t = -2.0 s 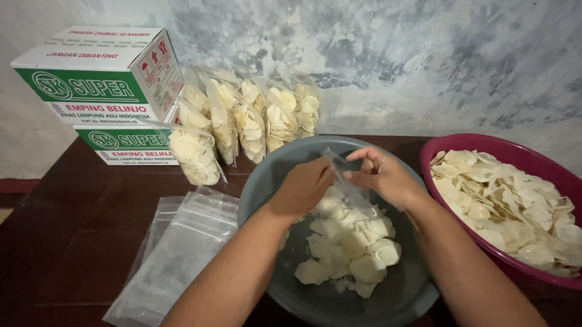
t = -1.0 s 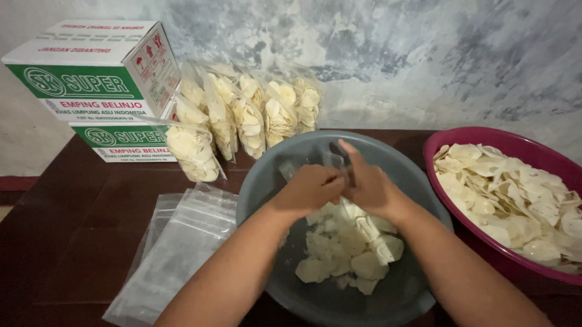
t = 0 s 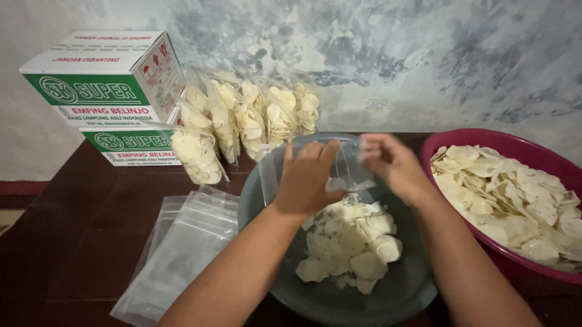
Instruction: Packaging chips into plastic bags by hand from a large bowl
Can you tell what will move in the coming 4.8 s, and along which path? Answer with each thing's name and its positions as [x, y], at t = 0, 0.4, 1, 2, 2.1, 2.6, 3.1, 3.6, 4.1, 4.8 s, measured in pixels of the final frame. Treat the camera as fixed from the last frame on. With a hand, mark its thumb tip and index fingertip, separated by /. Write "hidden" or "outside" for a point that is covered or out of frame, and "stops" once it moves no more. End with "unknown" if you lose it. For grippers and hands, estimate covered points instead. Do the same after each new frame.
clear plastic zip bag: [326, 170] [325, 169] [338, 162] [341, 161] [341, 161] [342, 160] [341, 158] [340, 165] [335, 187] [330, 135]
left hand: [341, 196]/[336, 144] [338, 196]/[337, 143] [291, 139]/[276, 111] [292, 152]/[285, 147] [291, 151]/[285, 146] [289, 147]/[283, 146] [287, 145]/[286, 154] [283, 143]/[273, 144] [336, 222]/[352, 156] [331, 160]/[302, 120]
right hand: [363, 160]/[361, 142] [353, 166]/[344, 175] [373, 147]/[345, 149] [369, 151]/[347, 154] [369, 152]/[346, 154] [373, 150]/[349, 152] [384, 143]/[356, 153] [383, 146]/[355, 162] [368, 164]/[347, 181] [334, 232]/[332, 253]

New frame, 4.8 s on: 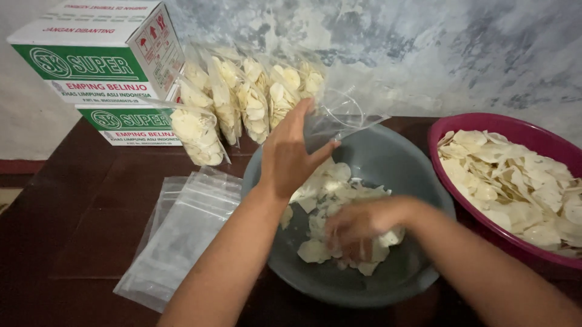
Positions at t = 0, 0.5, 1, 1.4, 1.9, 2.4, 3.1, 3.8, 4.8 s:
clear plastic zip bag: [338, 116] [346, 130] [356, 143] [347, 153] [344, 167] stops
handful of pale round chips: hidden hidden hidden hidden hidden hidden hidden [356, 153] [366, 135]
left hand: [338, 143]/[309, 100] [344, 157]/[325, 108] [349, 178]/[336, 121] [346, 183]/[329, 130] [344, 203]/[332, 145] [348, 203]/[333, 146] [346, 203]/[330, 149] [352, 198]/[332, 141] [339, 198]/[320, 155]
right hand: [338, 217]/[335, 238] [351, 245]/[347, 253] [383, 226]/[393, 229] [355, 181]/[363, 181] [332, 187]/[339, 177] [350, 191]/[350, 174] [344, 199]/[348, 178] [363, 163]/[353, 143] [361, 139]/[367, 113]

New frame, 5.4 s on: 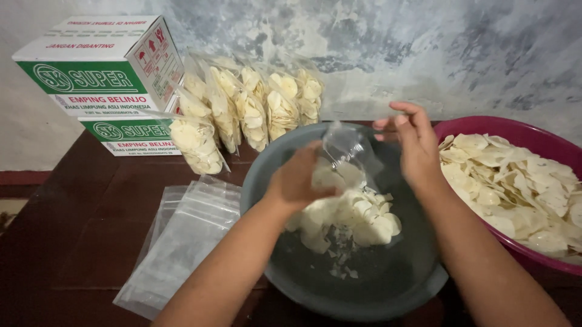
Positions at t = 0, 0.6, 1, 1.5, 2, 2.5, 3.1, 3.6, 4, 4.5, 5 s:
clear plastic zip bag: [344, 165] [334, 159] [340, 160] [340, 166] [340, 168] [345, 175] [346, 162] [351, 165] [339, 145] [342, 147] [343, 156]
handful of pale round chips: [346, 178] [321, 172] [324, 173] hidden hidden hidden hidden hidden hidden hidden hidden
handful of pale round chips: hidden hidden hidden [359, 164] [396, 132] [373, 142] [348, 172] hidden hidden hidden hidden
left hand: [341, 192]/[322, 143] [348, 182]/[318, 128] [348, 190]/[320, 137] [342, 196]/[319, 148] [335, 197]/[315, 149] [337, 203]/[322, 151] [353, 197]/[318, 132] [351, 204]/[329, 128] [341, 182]/[309, 123] [345, 185]/[313, 127] [340, 197]/[316, 139]
right hand: [396, 120]/[390, 107] [335, 199]/[334, 174] [346, 200]/[337, 172] [359, 170]/[359, 155] [391, 135]/[403, 116] [366, 146]/[374, 132] [362, 150]/[364, 148] [383, 136]/[375, 136] [361, 168]/[372, 153] [340, 212]/[334, 180] [342, 168]/[339, 153]

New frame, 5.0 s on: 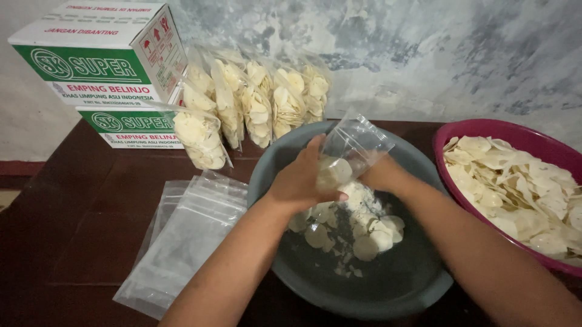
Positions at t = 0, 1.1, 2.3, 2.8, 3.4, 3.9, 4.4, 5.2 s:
clear plastic zip bag: [348, 154] [350, 166] [353, 156] [342, 174] [348, 177] [349, 187] [349, 202] [351, 206]
handful of pale round chips: hidden [386, 139] [349, 162] hidden hidden hidden hidden hidden
left hand: [346, 195]/[321, 136] [336, 204]/[323, 145] [356, 201]/[328, 131] [316, 150]/[320, 135] [330, 163]/[329, 159] [338, 183]/[330, 163] [318, 223]/[323, 187] [326, 228]/[327, 197]
right hand: [345, 166]/[343, 151] [380, 134]/[383, 123] [379, 144]/[384, 108] [368, 145]/[358, 112] [378, 172]/[352, 181] [355, 205]/[337, 190] [367, 211]/[353, 212] [378, 212]/[350, 201]

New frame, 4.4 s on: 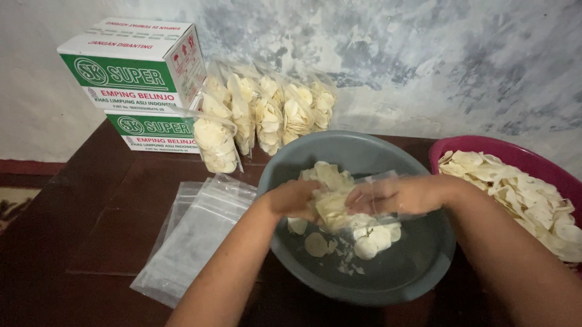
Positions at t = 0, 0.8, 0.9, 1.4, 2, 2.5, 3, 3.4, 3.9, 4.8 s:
clear plastic zip bag: [351, 203] [353, 206] [352, 205] [355, 205] [354, 208] [352, 202] [351, 200] [354, 200] [371, 170] [365, 183]
left hand: [322, 223]/[327, 192] [331, 225]/[331, 200] [332, 235]/[333, 199] [334, 225]/[333, 203] [339, 230]/[341, 209] [339, 225]/[341, 206] [338, 199]/[339, 197] [334, 229]/[339, 195] [318, 162]/[314, 153] [333, 189]/[315, 163]
right hand: [368, 209]/[355, 211] [377, 211]/[352, 202] [369, 208]/[344, 195] [368, 218]/[350, 209] [351, 212]/[327, 212] [341, 217]/[313, 213] [353, 212]/[339, 212] [353, 211]/[338, 207] [376, 168]/[356, 161] [376, 200]/[351, 168]

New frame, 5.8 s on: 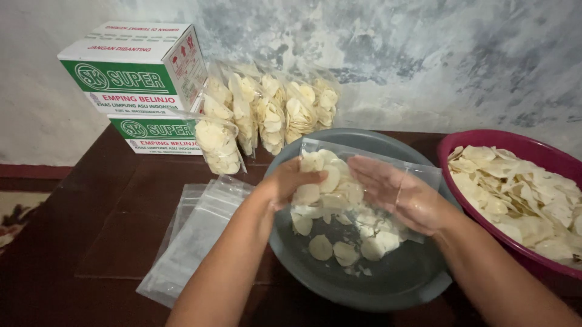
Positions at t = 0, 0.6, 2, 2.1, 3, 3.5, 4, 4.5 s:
left hand: [324, 176]/[319, 169] [332, 178]/[323, 168] [348, 184]/[333, 174] [342, 185]/[329, 174] [335, 180]/[322, 168] [330, 179]/[318, 171] [340, 180]/[308, 139] [345, 213]/[334, 149]
right hand: [379, 198]/[358, 159] [385, 197]/[360, 159] [366, 203]/[342, 167] [365, 200]/[343, 166] [378, 201]/[355, 173] [369, 197]/[350, 170] [361, 195]/[343, 175] [353, 192]/[336, 192]

